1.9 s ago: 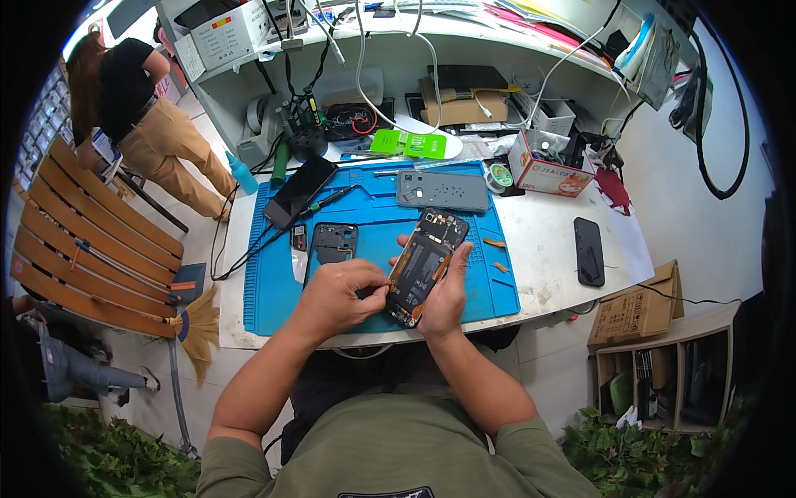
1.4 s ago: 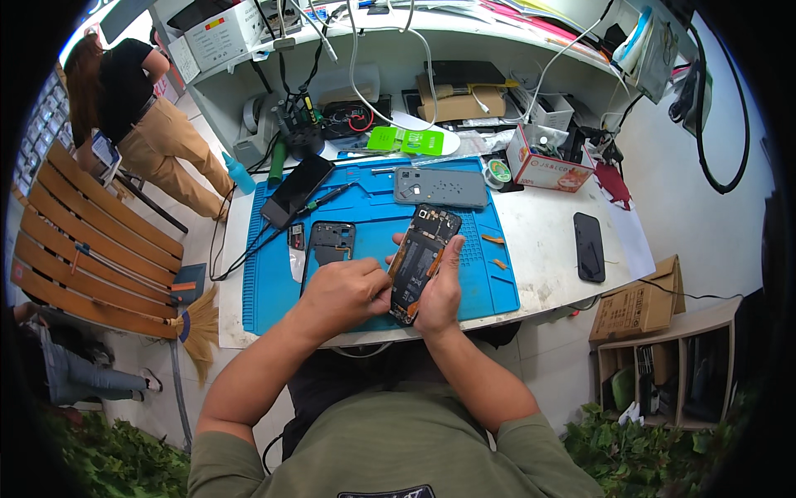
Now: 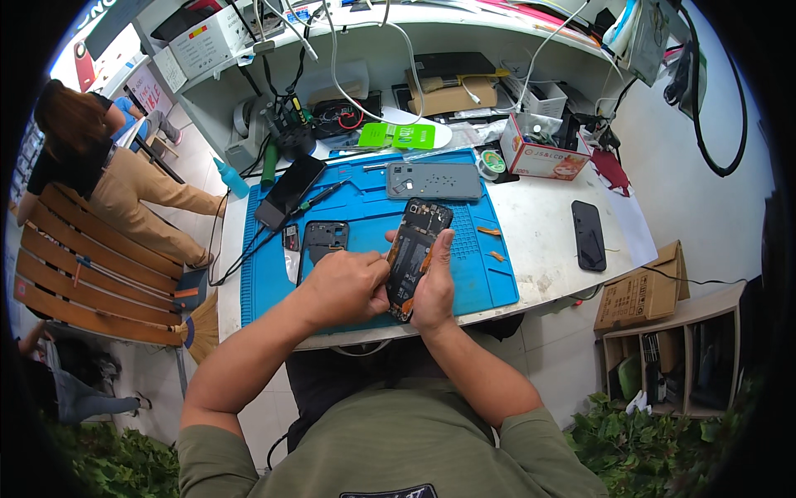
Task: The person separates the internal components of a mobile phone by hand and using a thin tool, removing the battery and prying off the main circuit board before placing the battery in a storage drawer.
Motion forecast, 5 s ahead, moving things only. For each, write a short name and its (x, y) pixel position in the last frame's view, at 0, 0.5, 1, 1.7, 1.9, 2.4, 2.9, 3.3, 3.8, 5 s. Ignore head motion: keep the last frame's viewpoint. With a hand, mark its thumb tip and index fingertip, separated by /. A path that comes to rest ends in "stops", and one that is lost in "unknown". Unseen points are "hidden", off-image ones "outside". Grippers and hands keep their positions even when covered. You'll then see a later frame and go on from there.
left hand: (377, 290)/(378, 280) (378, 288)/(379, 278) (381, 286)/(380, 279) (378, 289)/(381, 277) (380, 290)/(380, 281) (375, 287)/(371, 278) (382, 292)/(379, 277) (382, 282)/(373, 276) (380, 277)/(371, 276) (385, 276)/(374, 271)

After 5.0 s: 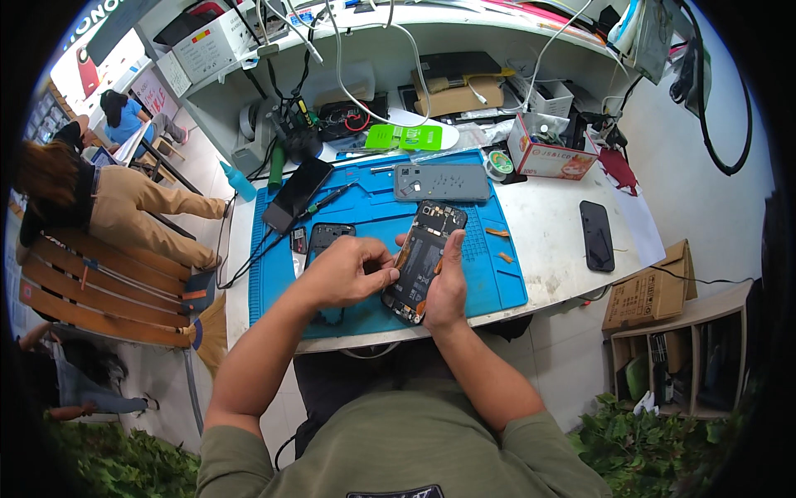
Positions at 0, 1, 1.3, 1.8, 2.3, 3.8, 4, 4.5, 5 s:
orange adhesive pull-tab strip: (400, 260) (396, 264) (395, 261) (397, 260) (392, 250) (375, 253) (377, 252) (269, 237) (295, 251)
left hand: (394, 278)/(383, 273) (389, 276)/(379, 277) (388, 274)/(378, 278) (392, 280)/(383, 281) (390, 268)/(377, 266) (371, 259)/(367, 265) (374, 263)/(369, 269) (275, 246)/(273, 251) (300, 253)/(303, 241)
right hand: (466, 233)/(412, 234) (466, 232)/(411, 234) (469, 233)/(412, 233) (475, 236)/(409, 235) (453, 245)/(392, 244) (489, 230)/(418, 220) (487, 231)/(414, 222) (483, 231)/(414, 227) (488, 243)/(417, 234)

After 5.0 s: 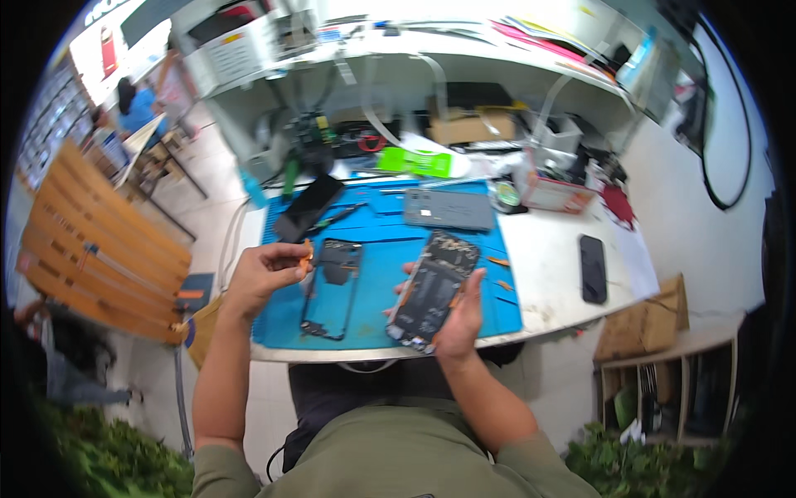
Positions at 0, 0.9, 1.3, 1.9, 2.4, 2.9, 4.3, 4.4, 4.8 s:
opened smartphone with exposed battery: (433, 291) (521, 328) (506, 334) (467, 289) (382, 183) (364, 211) (344, 190) stops
orange adhesive pull-tab strip: (306, 263) (501, 262) stops
left hand: (310, 266)/(313, 253) (494, 258)/(493, 253) (497, 258)/(499, 250) (415, 221)/(392, 243) (315, 208)/(315, 212) (302, 186)/(302, 193) (335, 229)/(327, 233) stops
right hand: (492, 272)/(425, 258) (575, 330)/(530, 291) (557, 331)/(511, 296) (513, 275)/(461, 253) (425, 140)/(363, 166) (395, 164)/(346, 186) (357, 175)/(340, 196) (351, 178)/(339, 199) (341, 183)/(334, 201)

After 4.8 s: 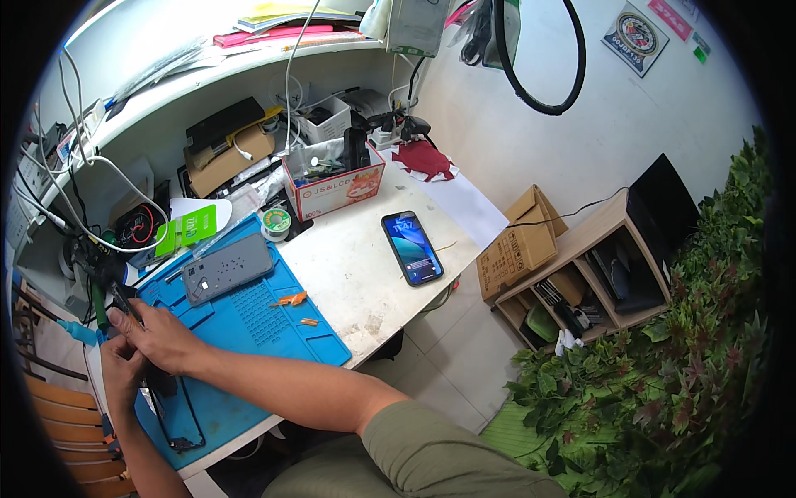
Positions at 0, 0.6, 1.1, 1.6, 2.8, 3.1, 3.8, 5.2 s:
opened smartphone with exposed battery: (127, 308) (125, 303) (130, 294) (151, 323) (157, 316) (168, 311) (170, 296) (159, 305)
left hand: (144, 341)/(146, 351) (138, 332)/(142, 341) (141, 336)/(140, 347) (159, 343)/(158, 348) (165, 341)/(171, 349) (162, 342)/(167, 352) (164, 345)/(162, 347) (149, 342)/(151, 344)
right hand: (113, 311)/(130, 318) (115, 302)/(127, 301) (120, 281)/(132, 313) (130, 283)/(135, 307) (145, 261)/(138, 315) (162, 249)/(134, 294) (170, 239)/(140, 275) (161, 248)/(135, 289)

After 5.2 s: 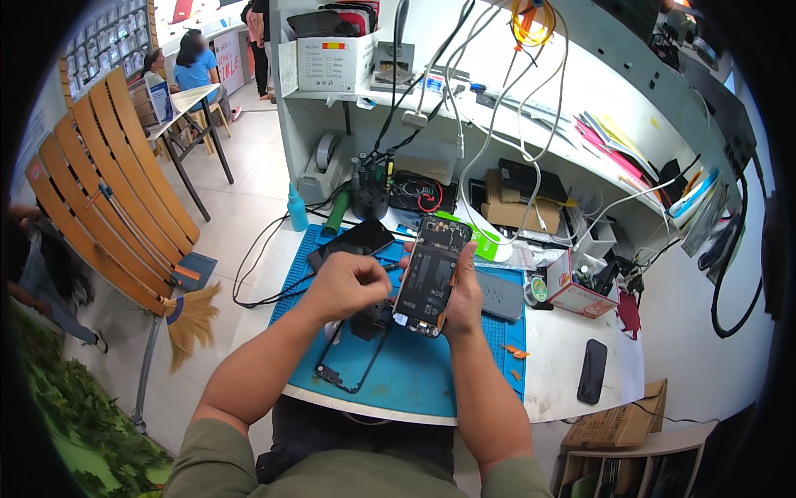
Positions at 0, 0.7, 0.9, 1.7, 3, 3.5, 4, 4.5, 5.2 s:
opened smartphone with exposed battery: (432, 275) (416, 288) (415, 287) (430, 276) (430, 274) (428, 275) stops
light blue squeeze bottle: (297, 209) (297, 209) (297, 209) (339, 251) (356, 297) (355, 294) (388, 305) (390, 306) (289, 206)
left hand: (390, 288)/(385, 289) (391, 271)/(384, 275) (352, 229)/(338, 228) (343, 274)/(336, 241) (347, 320)/(349, 287) (358, 321)/(352, 286) (387, 329)/(385, 295) (387, 330)/(384, 297) (301, 220)/(291, 192)
right hand: (477, 244)/(414, 243) (468, 253)/(395, 262) (470, 249)/(396, 256) (483, 245)/(413, 242) stops

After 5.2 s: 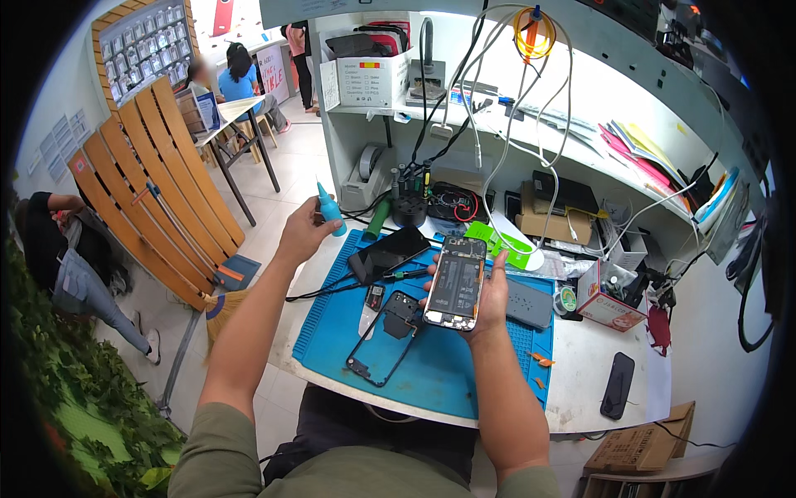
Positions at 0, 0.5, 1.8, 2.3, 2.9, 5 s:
opened smartphone with exposed battery: (456, 283) (477, 274) (500, 273) (528, 317) (537, 352) (534, 358)
white desk drawer: hidden hidden (385, 408) (390, 413) (381, 443) (381, 443)
left hand: (341, 225)/(333, 199) (335, 208)/(328, 195) (395, 453)/(407, 421) (392, 477)/(405, 444) outside/(377, 493) (324, 443)/(351, 419)
right hand: (510, 253)/(447, 252) (523, 255)/(471, 245) (548, 252)/(504, 241) (580, 296)/(532, 286) (593, 333)/(538, 314) (583, 337)/(532, 319)

